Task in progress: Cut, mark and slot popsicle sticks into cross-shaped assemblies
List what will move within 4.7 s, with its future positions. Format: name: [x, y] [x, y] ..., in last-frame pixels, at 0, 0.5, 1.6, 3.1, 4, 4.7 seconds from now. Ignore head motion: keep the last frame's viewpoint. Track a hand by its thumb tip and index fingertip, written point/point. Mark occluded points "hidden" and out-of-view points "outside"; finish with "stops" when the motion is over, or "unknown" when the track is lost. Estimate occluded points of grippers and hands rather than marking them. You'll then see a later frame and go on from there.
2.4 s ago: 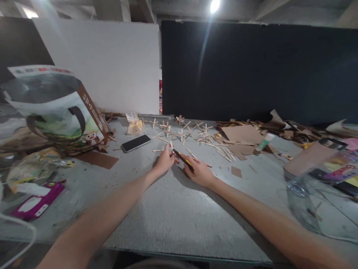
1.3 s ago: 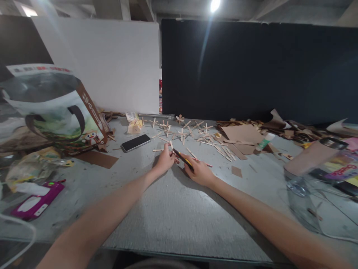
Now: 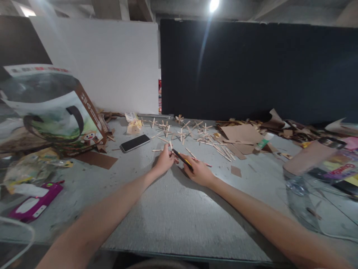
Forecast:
left hand: [177, 155]/[173, 149] [176, 155]/[175, 149] [176, 156]/[175, 145] [175, 155]/[175, 140] stops

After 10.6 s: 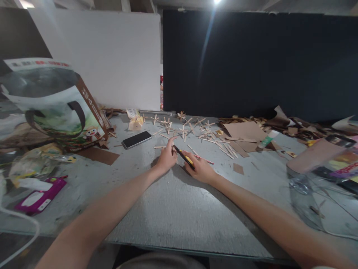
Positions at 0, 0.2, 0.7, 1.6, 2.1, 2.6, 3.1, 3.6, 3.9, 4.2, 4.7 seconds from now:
yellow and black utility knife: [185, 157] [185, 157] [185, 156] [184, 155] [184, 154] [184, 155] [182, 153] [184, 150] [183, 150] [189, 152] [188, 152]
short wooden popsicle stick: [173, 143] [173, 144] [173, 143] [173, 144] [173, 144] [171, 144] [158, 141] [164, 138] [171, 138] stops
left hand: [174, 153]/[178, 138] [175, 153]/[178, 138] [176, 151]/[176, 138] [175, 151]/[175, 139] [174, 150]/[176, 139] [174, 150]/[175, 139] [161, 143]/[159, 134] [166, 144]/[163, 135] [170, 143]/[169, 144] stops
right hand: [185, 164]/[180, 152] [185, 164]/[180, 152] [185, 164]/[181, 153] [186, 161]/[180, 153] [186, 161]/[182, 153] [186, 160]/[179, 152] [187, 165]/[179, 156] [188, 163]/[180, 154] [188, 162]/[180, 151] [191, 158]/[186, 145] [190, 158]/[185, 146]

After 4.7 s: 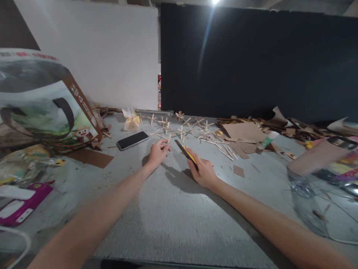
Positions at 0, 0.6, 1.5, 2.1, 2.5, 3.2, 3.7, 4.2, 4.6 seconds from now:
yellow and black utility knife: [187, 155] [194, 146] [194, 144] [195, 144] [192, 146] stops
short wooden popsicle stick: [169, 140] [169, 140] [185, 155] stops
left hand: [170, 146]/[169, 144] [170, 145]/[169, 144] [189, 157]/[184, 158] [189, 158]/[185, 159] [186, 155]/[183, 157] stops
right hand: [189, 161]/[184, 148] [191, 160]/[183, 154] [187, 156]/[185, 159] [187, 156]/[186, 160] [186, 161]/[183, 160] stops

